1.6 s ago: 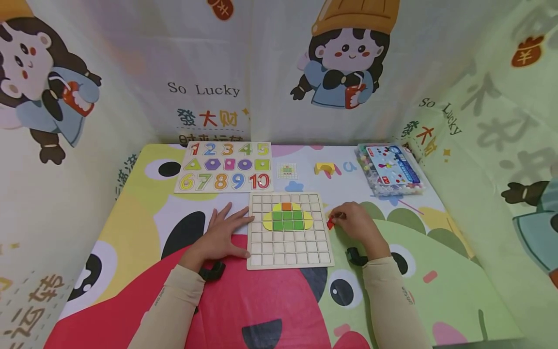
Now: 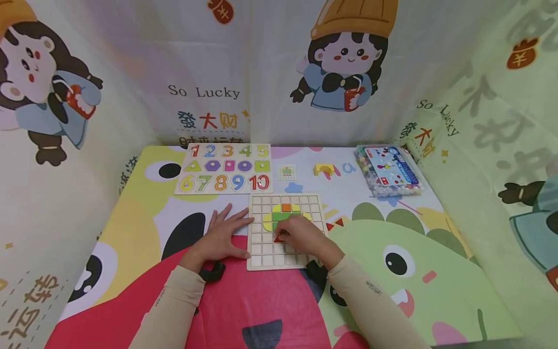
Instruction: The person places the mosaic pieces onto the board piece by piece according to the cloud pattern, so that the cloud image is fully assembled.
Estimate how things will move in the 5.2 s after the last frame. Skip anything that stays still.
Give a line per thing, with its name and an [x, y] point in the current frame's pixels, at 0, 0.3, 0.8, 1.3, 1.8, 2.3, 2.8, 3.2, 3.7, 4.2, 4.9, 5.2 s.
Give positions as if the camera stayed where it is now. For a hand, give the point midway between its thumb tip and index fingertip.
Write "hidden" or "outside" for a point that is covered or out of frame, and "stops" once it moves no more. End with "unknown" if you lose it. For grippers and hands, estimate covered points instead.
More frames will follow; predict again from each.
red triangle mosaic tile: [330, 227] [330, 227] [330, 227] [330, 227] [330, 226] [331, 226] [331, 226] [326, 224] [296, 235] [289, 239] stops
right hand: [275, 243] [274, 242] [274, 242] [280, 241] [322, 224] [330, 227] [331, 231] [325, 228] [296, 239] [288, 242] stops

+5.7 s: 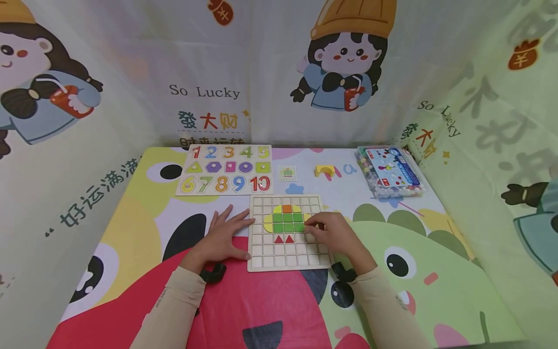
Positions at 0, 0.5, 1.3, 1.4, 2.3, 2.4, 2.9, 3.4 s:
red triangle mosaic tile: [340, 223] [340, 223] [339, 223] [339, 223] [305, 234] [302, 236] stops
right hand: [305, 231] [339, 214] [342, 223] [342, 224] [306, 237] [303, 238] [298, 241] [298, 241]

